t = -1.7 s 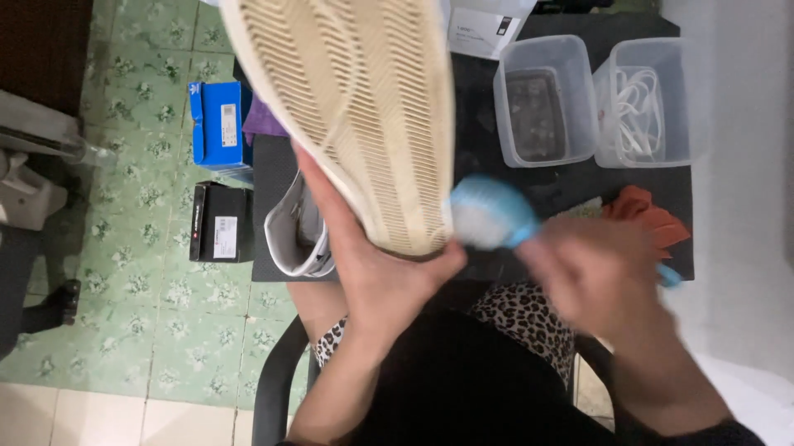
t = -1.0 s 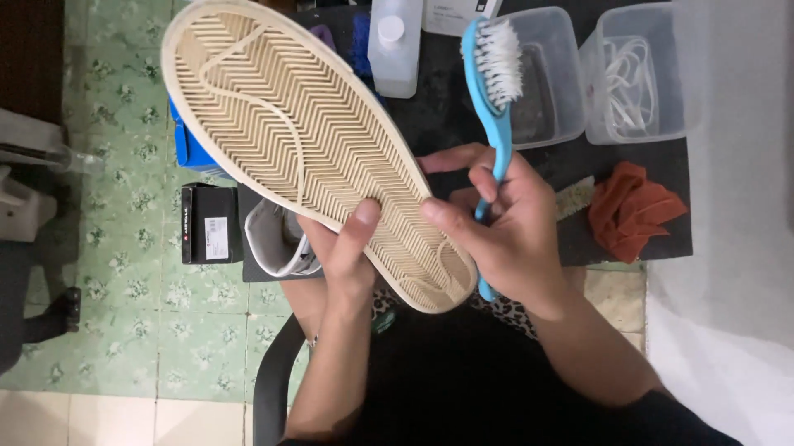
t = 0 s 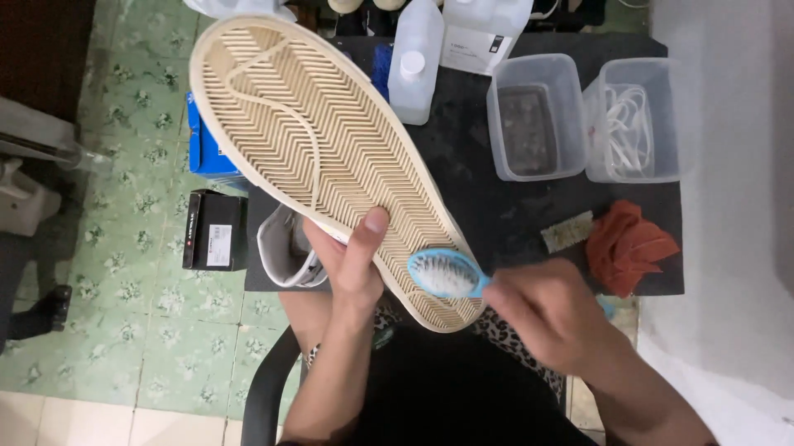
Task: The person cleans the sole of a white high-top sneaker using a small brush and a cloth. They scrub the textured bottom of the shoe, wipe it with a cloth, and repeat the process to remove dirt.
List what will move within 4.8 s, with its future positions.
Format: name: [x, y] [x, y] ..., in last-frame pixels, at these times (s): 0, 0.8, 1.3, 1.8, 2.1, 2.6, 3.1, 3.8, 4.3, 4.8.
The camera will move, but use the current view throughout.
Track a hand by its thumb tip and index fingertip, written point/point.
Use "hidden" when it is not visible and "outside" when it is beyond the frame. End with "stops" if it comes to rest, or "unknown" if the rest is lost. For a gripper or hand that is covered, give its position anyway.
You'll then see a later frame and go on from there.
white high-top sneaker with cream sole: [329, 164] [327, 186] [319, 171] [348, 181] [363, 177] [474, 142] [466, 154] [479, 146] [484, 154] [487, 158]
light blue scrub brush: [486, 286] [460, 316] [475, 302] [537, 253] [513, 185] [573, 167] [577, 160] [596, 164] [605, 177] [609, 183]
left hand: [382, 208]/[357, 155] [383, 236]/[359, 183] [373, 225]/[343, 172] [382, 228]/[358, 171] [393, 232]/[365, 161] [431, 243]/[399, 169] [429, 260]/[422, 243] [432, 246]/[437, 228] [437, 251]/[441, 238] [444, 256]/[440, 236]
right hand: [487, 291]/[515, 324] [455, 330]/[473, 331] [482, 306]/[507, 324] [554, 262]/[551, 292] [457, 264]/[493, 230] [489, 204]/[541, 219] [491, 197]/[549, 210] [500, 192]/[554, 212] [509, 202]/[563, 224] [510, 211]/[564, 230]

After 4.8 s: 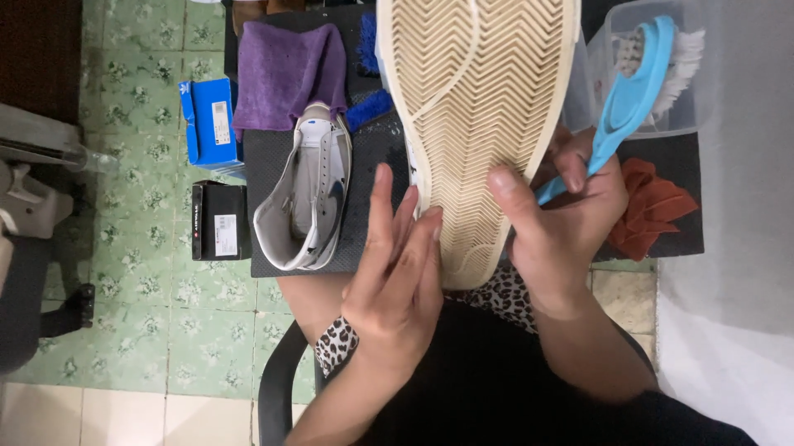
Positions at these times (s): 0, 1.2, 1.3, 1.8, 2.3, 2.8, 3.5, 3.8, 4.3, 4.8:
white high-top sneaker with cream sole: [475, 118] [450, 140] [449, 136] [478, 118] [478, 117] [468, 121] [432, 143] [415, 155] [438, 141] [450, 127]
light blue scrub brush: [610, 134] [559, 104] [564, 109] [608, 108] [607, 113] [598, 122] [549, 118] [515, 117] [552, 111] [566, 110]
left hand: [435, 228]/[430, 208] [391, 200]/[401, 194] [402, 210]/[394, 188] [429, 225]/[437, 215] [433, 224]/[441, 209] [422, 228]/[443, 212] [414, 210]/[430, 226] [375, 231]/[388, 235] [422, 225]/[419, 225] [433, 214]/[433, 212]
right hand: [502, 174]/[563, 191] [498, 145]/[534, 175] [493, 154]/[542, 180] [512, 154]/[567, 179] [512, 158]/[567, 181] [499, 166]/[556, 191] [478, 162]/[528, 178] [465, 163]/[507, 184] [483, 153]/[532, 177] [491, 150]/[541, 174]

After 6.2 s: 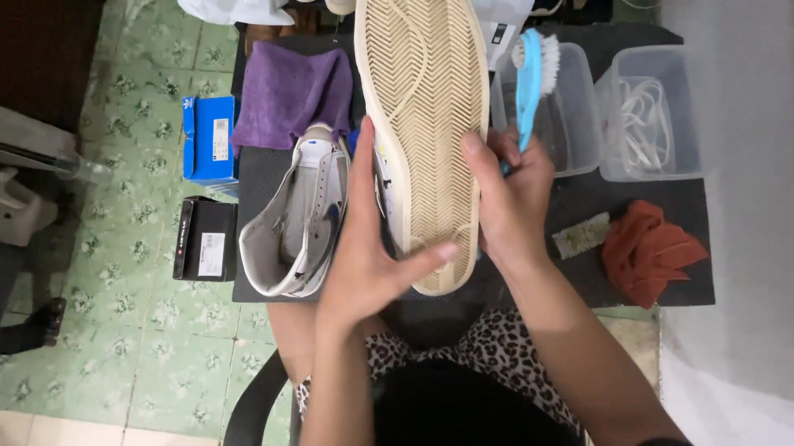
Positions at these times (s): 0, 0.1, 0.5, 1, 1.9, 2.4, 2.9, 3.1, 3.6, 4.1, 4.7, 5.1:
white high-top sneaker with cream sole: [428, 126] [425, 140] [414, 149] [374, 142] [373, 168] [446, 163] [422, 164] [424, 164] [410, 172] [402, 172] [397, 174] [388, 185]
light blue scrub brush: [527, 105] [528, 116] [501, 222] [502, 251] [580, 175] [538, 150] [509, 145] [507, 147] [475, 159] [462, 162] [457, 163] [450, 165]
left hand: [459, 244]/[364, 127] [465, 254]/[361, 140] [456, 254]/[339, 147] [427, 236]/[297, 143] [421, 257]/[294, 156] [434, 266]/[407, 240] [431, 257]/[411, 229] [430, 253]/[415, 231] [445, 284]/[390, 222] [435, 267]/[386, 224] [431, 272]/[389, 226] [437, 278]/[395, 230]
right hand: [469, 141]/[513, 169] [469, 153]/[514, 180] [517, 229]/[509, 250] [502, 253]/[530, 277] [535, 197]/[529, 205] [480, 146]/[484, 115] [458, 142]/[496, 157] [459, 137]/[482, 152] [440, 154]/[466, 180] [430, 161]/[458, 176] [421, 161]/[450, 174] [414, 172]/[443, 183]

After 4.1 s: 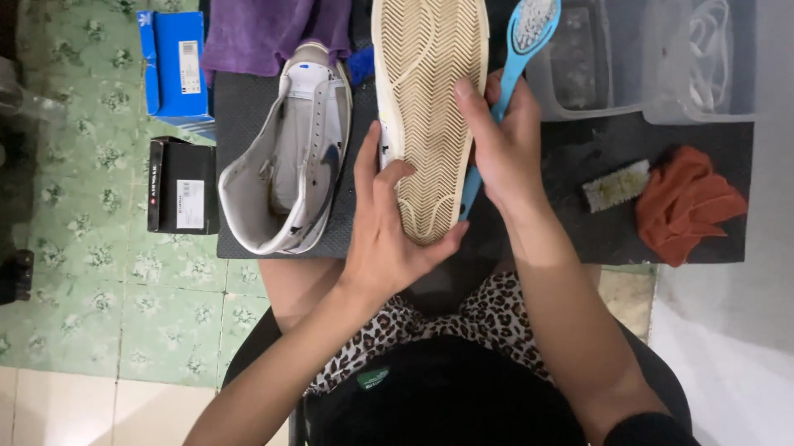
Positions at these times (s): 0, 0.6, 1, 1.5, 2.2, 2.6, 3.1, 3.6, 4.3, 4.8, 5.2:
white high-top sneaker with cream sole: [429, 102] [422, 104] [410, 119] [412, 118] [443, 102] [430, 103] [434, 112] [420, 116] [447, 122] [470, 114] [468, 129]
light blue scrub brush: [506, 89] [499, 91] [490, 94] [494, 92] [533, 123] [523, 121] [523, 133] [516, 143] [532, 158] [547, 156] [557, 162]
left hand: [464, 221]/[408, 167] [457, 226]/[411, 170] [462, 234]/[417, 176] [461, 232]/[404, 188] [472, 218]/[423, 159] [461, 221]/[416, 163] [450, 230]/[412, 171] [448, 246]/[403, 183] [486, 250]/[395, 123] [479, 239]/[408, 136] [482, 239]/[406, 139]
right hand: [466, 87]/[497, 109] [454, 88]/[486, 107] [444, 101]/[477, 118] [449, 102]/[481, 122] [487, 113]/[511, 122] [480, 111]/[502, 120] [473, 121]/[501, 131] [463, 131]/[496, 144] [474, 157]/[512, 165] [489, 155]/[518, 162] [495, 153]/[517, 154]

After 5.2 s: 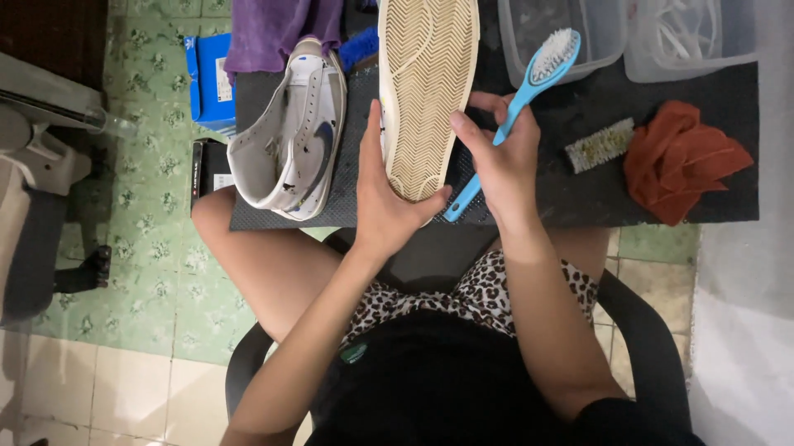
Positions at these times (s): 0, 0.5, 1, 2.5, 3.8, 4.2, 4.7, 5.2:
white high-top sneaker with cream sole: [426, 89] [403, 89] [393, 84] [403, 84] [378, 93] [379, 95] [401, 92] [383, 92]
light blue scrub brush: [512, 114] [504, 84] [475, 100] [482, 112] [438, 131] [439, 157] [486, 170] [506, 168]
left hand: [448, 192]/[368, 101] [391, 110]/[365, 70] [398, 97]/[378, 53] [402, 100]/[362, 66] [372, 144]/[370, 93] [429, 199]/[374, 88] [440, 211]/[400, 105] [432, 205]/[382, 100]
right hand: [455, 111]/[480, 113] [442, 99]/[483, 103] [485, 125]/[483, 98] [412, 133]/[417, 141] [456, 162]/[450, 134] [471, 170]/[469, 161] [523, 184]/[534, 186] [535, 190]/[548, 197]

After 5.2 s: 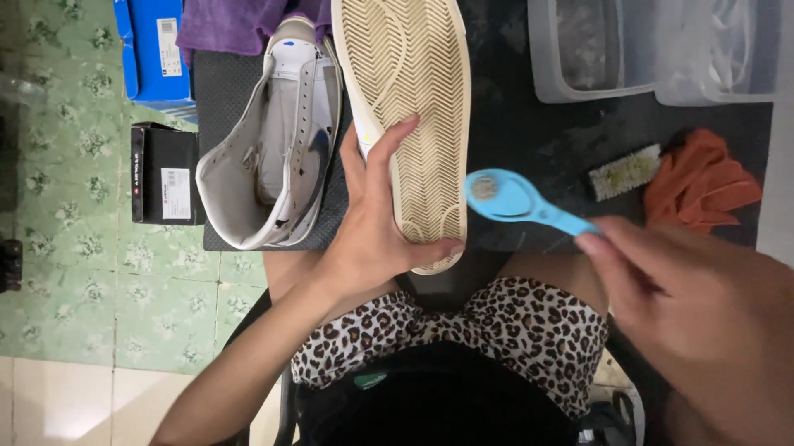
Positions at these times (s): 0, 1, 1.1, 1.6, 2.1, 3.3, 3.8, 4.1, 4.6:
white high-top sneaker with cream sole: [409, 114] [416, 116] [412, 115] [420, 117] [420, 117] [417, 87] [430, 79] [443, 82] [434, 134]
light blue scrub brush: [552, 216] [580, 200] [540, 210] [520, 217] [487, 213] [504, 123] [504, 123] [504, 123] hidden
orange cloth: [701, 182] [701, 182] [701, 182] [701, 182] [701, 182] [701, 182] [703, 173] [709, 201] [444, 72]
left hand: [460, 248]/[410, 126] [461, 251]/[416, 122] [461, 246]/[412, 122] [462, 246]/[420, 121] [464, 253]/[422, 129] [441, 211]/[371, 109] [451, 221]/[381, 129] [447, 210]/[381, 120] [435, 234]/[393, 112]
right hand: [590, 247]/[599, 253] [612, 216]/[625, 238] [577, 238]/[573, 230] [556, 244]/[584, 260] [520, 239]/[529, 225] [454, 132]/[465, 74] [677, 175]/[694, 156] [745, 240]/[725, 255] [435, 127]/[430, 88]

